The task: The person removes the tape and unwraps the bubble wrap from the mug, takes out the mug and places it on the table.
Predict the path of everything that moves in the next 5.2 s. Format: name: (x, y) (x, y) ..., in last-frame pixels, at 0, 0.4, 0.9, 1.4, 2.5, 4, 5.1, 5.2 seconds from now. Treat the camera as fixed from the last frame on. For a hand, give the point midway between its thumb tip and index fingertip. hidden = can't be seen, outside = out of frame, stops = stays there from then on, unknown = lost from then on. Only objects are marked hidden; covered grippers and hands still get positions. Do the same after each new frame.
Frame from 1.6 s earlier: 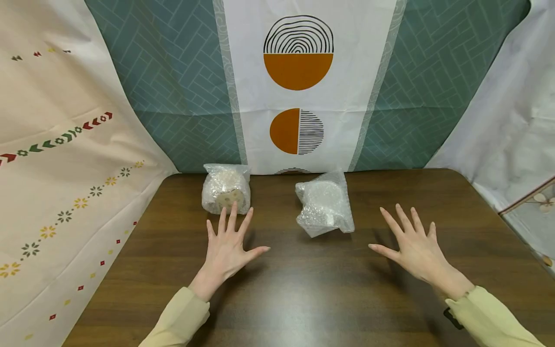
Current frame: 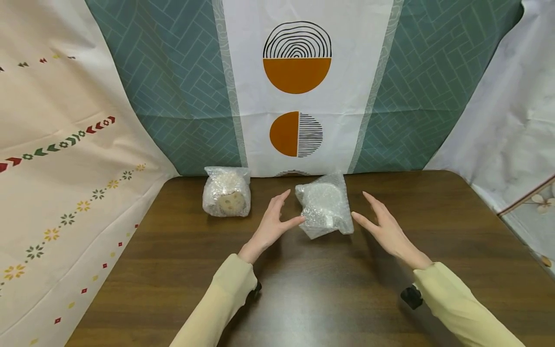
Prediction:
left hand: (294, 203) (299, 200) (304, 202) (307, 203) (308, 206) (307, 212) (306, 216) (306, 216)
right hand: (357, 203) (352, 199) (343, 196) (340, 198) (339, 201) (339, 208) stops

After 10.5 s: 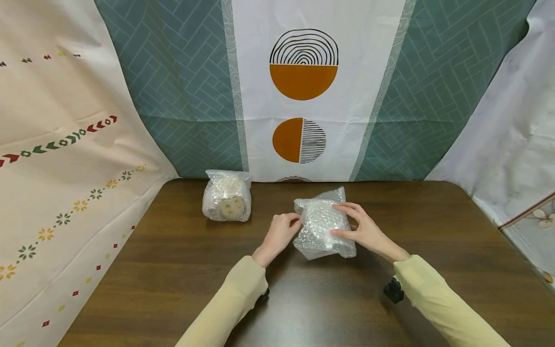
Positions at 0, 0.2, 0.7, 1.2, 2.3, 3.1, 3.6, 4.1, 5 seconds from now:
left hand: (299, 221) (299, 221) (298, 222) (298, 224) (285, 219) (290, 215) (301, 221) (301, 221) (306, 220)

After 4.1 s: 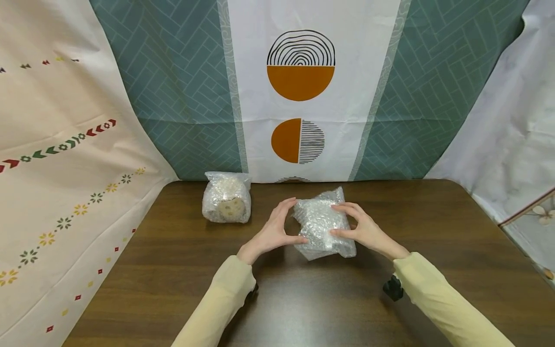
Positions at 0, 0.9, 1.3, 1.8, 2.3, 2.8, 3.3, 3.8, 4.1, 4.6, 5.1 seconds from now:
left hand: (300, 221) (305, 220) (308, 219) stops
right hand: (332, 221) (332, 221) (331, 221) (331, 219) (331, 220) (331, 220) (331, 224) (327, 227) (323, 231) (326, 225) (340, 214)

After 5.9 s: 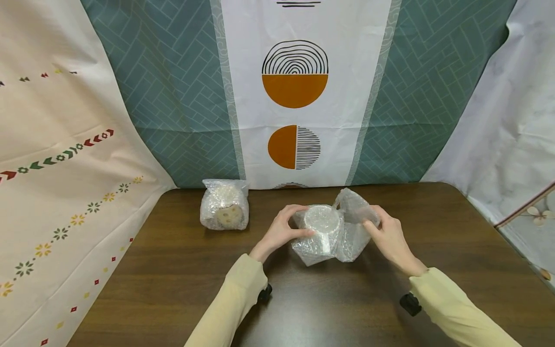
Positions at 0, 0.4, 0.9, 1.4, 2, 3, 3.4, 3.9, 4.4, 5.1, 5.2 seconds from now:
clear bubble wrap sheet: (337, 229) (343, 229) (349, 229) (351, 230) stops
right hand: (362, 216) (372, 217) (383, 220) (387, 224) (391, 229) (414, 215) (419, 200) (381, 209) (356, 222) (336, 224) (336, 224)

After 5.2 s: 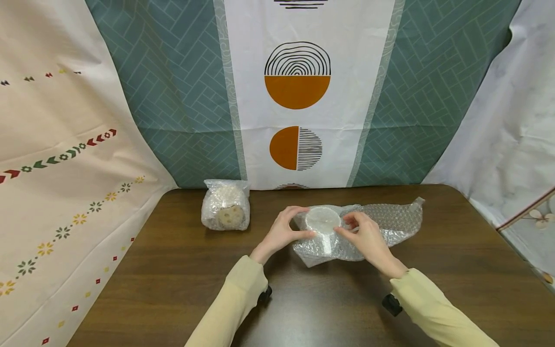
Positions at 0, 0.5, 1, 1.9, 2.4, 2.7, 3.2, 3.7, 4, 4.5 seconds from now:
left hand: (310, 222) (310, 223) (310, 223) (307, 214) (303, 208) (298, 203) (291, 200) (294, 201) (302, 203) (307, 205)

